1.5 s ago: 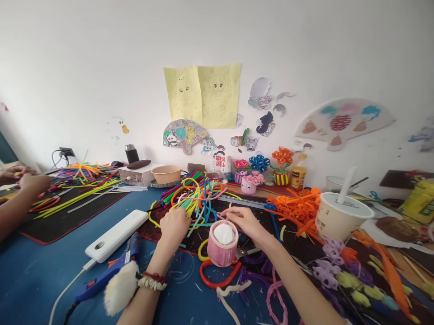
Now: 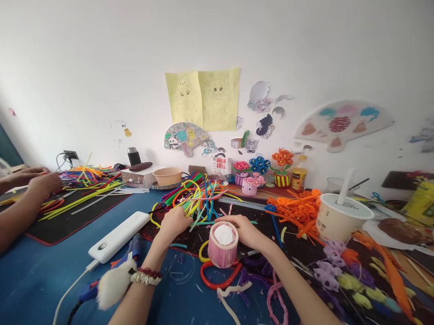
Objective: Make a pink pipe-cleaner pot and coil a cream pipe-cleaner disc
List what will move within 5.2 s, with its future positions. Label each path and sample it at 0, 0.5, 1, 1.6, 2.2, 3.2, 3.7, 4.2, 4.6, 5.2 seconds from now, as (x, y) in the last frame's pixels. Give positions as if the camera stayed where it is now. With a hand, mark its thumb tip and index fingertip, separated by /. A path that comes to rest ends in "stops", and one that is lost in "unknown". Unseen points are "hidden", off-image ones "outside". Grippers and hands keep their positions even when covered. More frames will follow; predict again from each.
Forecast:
cream pipe cleaner: hidden hidden hidden hidden (189, 199) (151, 148) (244, 176) (251, 155) (227, 169) (221, 169)
left hand: (190, 220)/(186, 215) (186, 209)/(182, 207) (178, 206)/(177, 210) (178, 209)/(176, 214) (165, 194)/(167, 201) (104, 173)/(121, 178) (185, 173)/(191, 184) (207, 175)/(217, 187) (218, 185)/(224, 202) (220, 194)/(223, 195)
right hand: (223, 228)/(213, 225) (226, 230)/(212, 229) (224, 231)/(213, 231) stops

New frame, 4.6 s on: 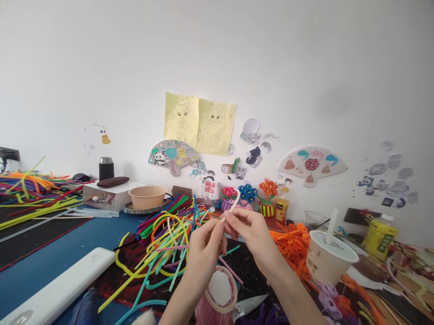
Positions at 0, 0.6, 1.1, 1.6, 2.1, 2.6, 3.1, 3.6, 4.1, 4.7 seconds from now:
cream pipe cleaner: (235, 202) (228, 202) (211, 194) (213, 199) (163, 256) (166, 256) (164, 257) (163, 265) stops
left hand: (225, 222)/(230, 242) (225, 232)/(229, 234) (232, 238)/(238, 240) (234, 239)/(239, 240) (230, 232)/(230, 239) (226, 228)/(228, 236) (226, 229)/(229, 234) (223, 229)/(226, 232) stops
right hand: (223, 212)/(225, 227) (223, 216)/(227, 232) (229, 225)/(240, 248) (228, 228)/(242, 248) (230, 233)/(233, 245) (233, 230)/(234, 234) (231, 231)/(232, 237) (231, 226)/(228, 233) (233, 224)/(229, 231) (233, 223)/(235, 239)

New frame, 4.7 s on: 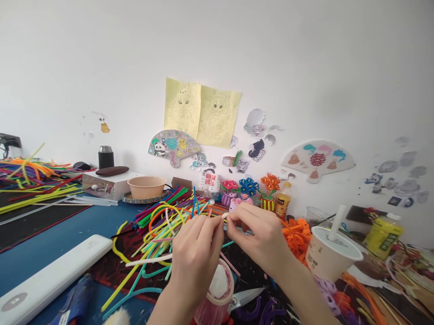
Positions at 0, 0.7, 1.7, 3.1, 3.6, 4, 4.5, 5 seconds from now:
cream pipe cleaner: (156, 259) (157, 259) (157, 259) (156, 244) (154, 267) (156, 246) (153, 242) (151, 275)
left hand: (221, 224)/(224, 227) (223, 226)/(227, 228) (223, 225)/(227, 227) (227, 225)/(233, 227) (221, 221)/(225, 222) (223, 223)/(232, 228) (222, 221)/(226, 224) (217, 220)/(221, 219)
right hand: (231, 215)/(232, 233) (234, 218)/(231, 226) (233, 217)/(232, 231) (233, 228)/(239, 232) (223, 212)/(224, 217) (236, 229)/(236, 232) (225, 228)/(231, 228) (221, 212)/(220, 215)

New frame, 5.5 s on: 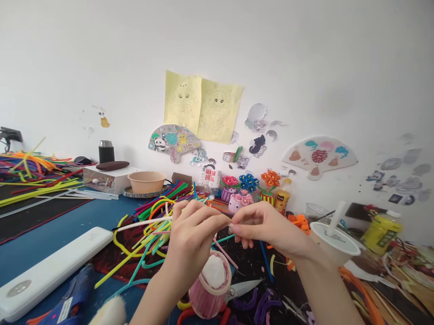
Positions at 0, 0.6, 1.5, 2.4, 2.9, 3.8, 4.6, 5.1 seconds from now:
cream pipe cleaner: (155, 220) (147, 258) (149, 218) (258, 178) (187, 176) (287, 173) (279, 200) (279, 199)
left hand: (220, 218)/(231, 228) (219, 214)/(225, 214) (218, 215)/(230, 219) (253, 181)/(256, 184) (267, 180)/(269, 188) (280, 179)/(287, 174) (270, 188)/(278, 194) (272, 188)/(272, 194)
right hand: (230, 236)/(231, 234) (223, 214)/(225, 216) (227, 230)/(228, 231) (264, 180)/(258, 183) (274, 188)/(269, 199) (293, 175)/(289, 177) (280, 197)/(279, 205) (280, 197)/(276, 207)

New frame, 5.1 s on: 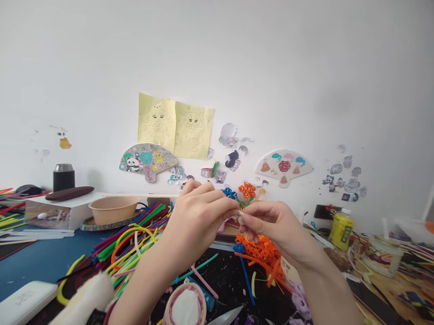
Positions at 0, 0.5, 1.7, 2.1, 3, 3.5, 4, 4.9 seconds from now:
cream pipe cleaner: (241, 219) (239, 219) (241, 193) (240, 212) (241, 204) (243, 195) (240, 215) (246, 198)
left hand: (235, 209)/(236, 214) (235, 209)/(236, 217) (235, 197)/(242, 203) (230, 206)/(234, 210) (235, 205)/(234, 211) (243, 200)/(242, 224) (226, 209)/(226, 221) (244, 201)/(243, 218)
right hand: (240, 218)/(239, 227) (239, 226)/(238, 228) (245, 195)/(242, 195) (244, 212)/(244, 216) (240, 209)/(239, 215) (246, 195)/(244, 204) (243, 217)/(242, 220) (246, 200)/(245, 202)

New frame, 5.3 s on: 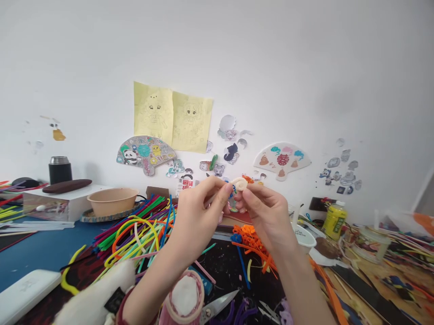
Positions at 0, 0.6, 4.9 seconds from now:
cream pipe cleaner: (239, 184) (218, 209) outside
left hand: (234, 189)/(234, 204) (204, 212)/(208, 205) unknown
right hand: (242, 190)/(240, 190) (218, 215)/(218, 216) (119, 317)/outside

